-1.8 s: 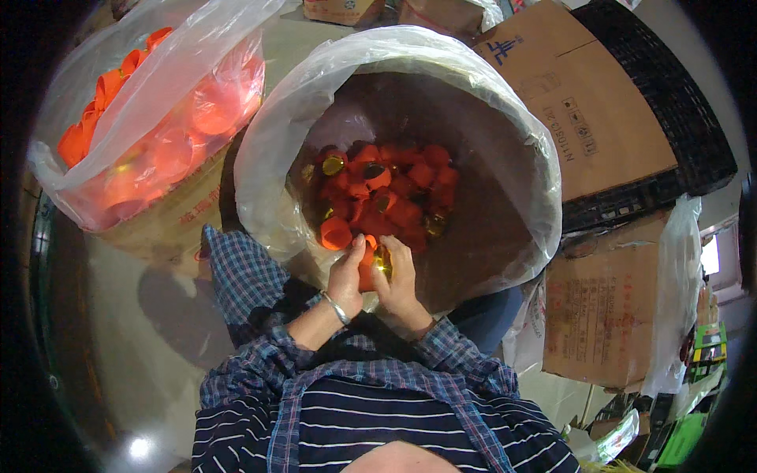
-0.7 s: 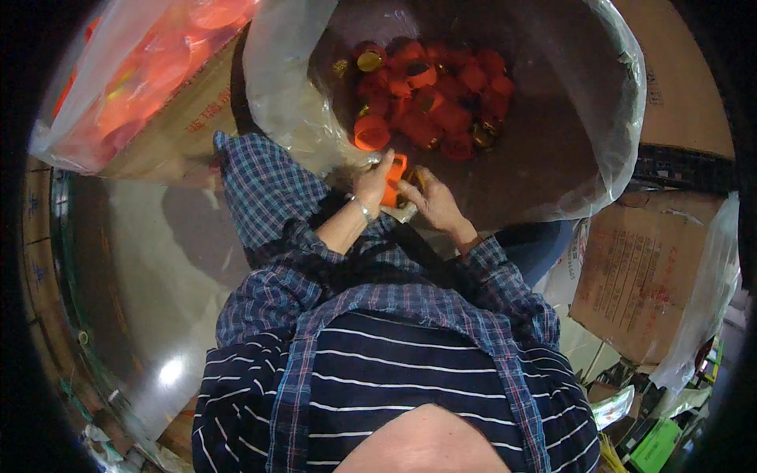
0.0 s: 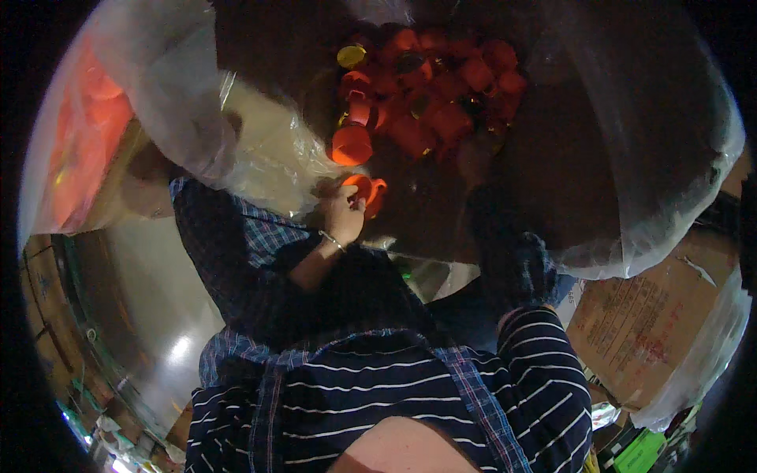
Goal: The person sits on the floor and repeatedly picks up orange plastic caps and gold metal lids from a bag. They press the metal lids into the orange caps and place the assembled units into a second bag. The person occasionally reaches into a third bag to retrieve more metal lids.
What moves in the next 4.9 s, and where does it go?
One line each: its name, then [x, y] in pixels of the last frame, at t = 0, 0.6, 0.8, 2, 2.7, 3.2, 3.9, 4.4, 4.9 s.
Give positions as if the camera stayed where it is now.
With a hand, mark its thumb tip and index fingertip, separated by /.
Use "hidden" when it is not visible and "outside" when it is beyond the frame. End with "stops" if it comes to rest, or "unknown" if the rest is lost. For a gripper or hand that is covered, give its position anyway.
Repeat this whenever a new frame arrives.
orange plastic cap: [364, 194] [399, 202] [386, 197] [381, 234] [384, 208] [383, 219] [356, 169] stops
gold metal lid: hidden hidden hidden [418, 221] [428, 196] [412, 211] [336, 176] stops
left hand: [361, 197]/[354, 188] [399, 229]/[400, 204] [394, 209]/[385, 198] [339, 235]/[367, 208] [367, 203]/[376, 189] [360, 198]/[379, 194] [387, 220]/[386, 201] [389, 221]/[379, 212] [355, 186]/[365, 175]
right hand: [455, 148]/[464, 135] [407, 180]/[403, 159] [446, 135]/[450, 117] [396, 262]/[405, 203] [398, 208]/[407, 179] [390, 221]/[405, 199] [444, 158]/[454, 145] [449, 166]/[455, 154] [406, 225]/[417, 212]

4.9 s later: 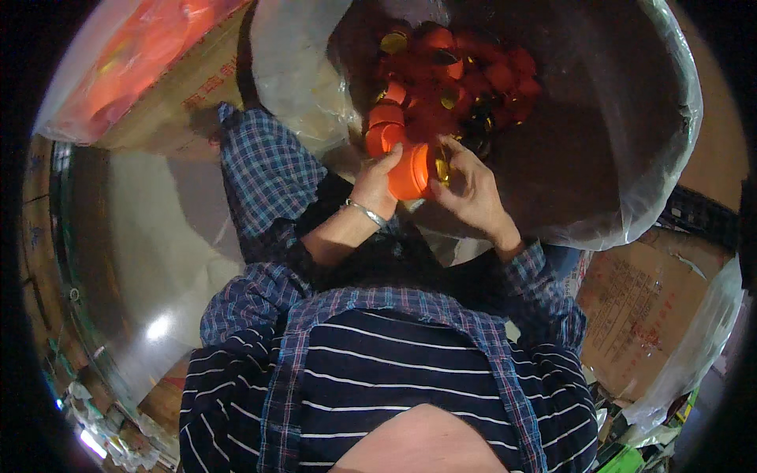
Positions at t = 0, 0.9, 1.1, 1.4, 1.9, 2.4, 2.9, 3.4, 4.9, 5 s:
orange plastic cap: [410, 171] [441, 172] [419, 182] [424, 170] [413, 180] [355, 107] [388, 92] stops
gold metal lid: [441, 167] [469, 173] [437, 183] [439, 180] [443, 177] [403, 128] [367, 87] stops
left hand: [397, 143]/[405, 138] [435, 178]/[431, 173] [412, 145]/[424, 143] [435, 187]/[432, 178] [411, 162]/[420, 159] [389, 113]/[370, 99] [407, 157]/[409, 156] [410, 166]/[410, 160] [384, 116]/[398, 109] [389, 117]/[399, 109]
right hand: [438, 185]/[449, 174] [449, 190]/[459, 154] [422, 192]/[433, 154] [457, 154]/[433, 150] [427, 168]/[437, 159] [442, 146]/[445, 139] [459, 125]/[462, 125] [453, 121]/[447, 113] [498, 176]/[482, 166] [497, 178]/[481, 169]

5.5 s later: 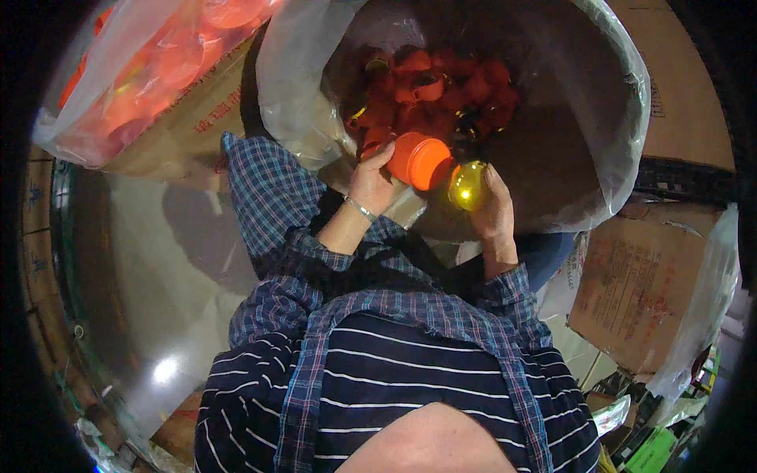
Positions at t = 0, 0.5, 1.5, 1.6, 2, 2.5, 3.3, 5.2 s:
orange plastic cap: [420, 161] [427, 172] [450, 181] [446, 190] [440, 203] [433, 182] [422, 188] [357, 134]
gold metal lid: [468, 187] [454, 171] [476, 184] [478, 181] hidden hidden hidden hidden
left hand: [385, 141]/[398, 133] [399, 151]/[414, 146] [439, 176]/[447, 179] [430, 166]/[451, 167] [428, 170]/[441, 169] [453, 218]/[442, 180] [443, 199]/[432, 190] [389, 176]/[390, 174]
right hand: [490, 172]/[477, 164] [436, 168]/[449, 144] [443, 186]/[467, 152] [456, 177]/[463, 147] [457, 188]/[460, 156] [467, 164]/[441, 162] [453, 175]/[426, 177] [461, 132]/[462, 133]

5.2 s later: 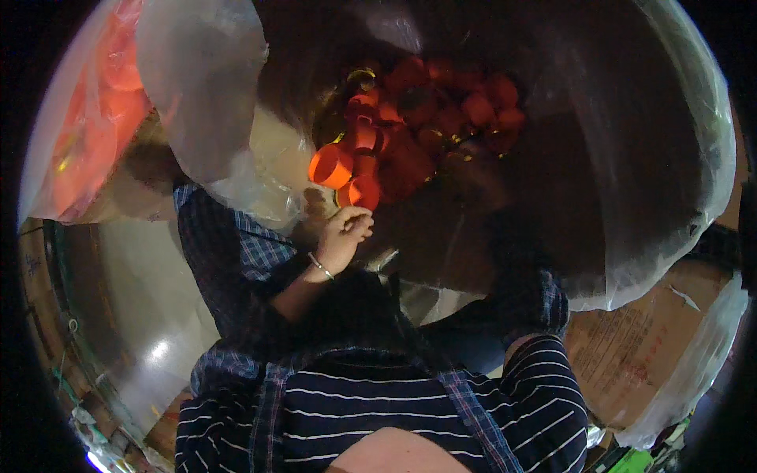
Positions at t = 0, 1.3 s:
left hand: [365, 219]/[367, 214] [361, 238]/[397, 219]
right hand: [456, 157]/[457, 157] [448, 276]/[430, 258]

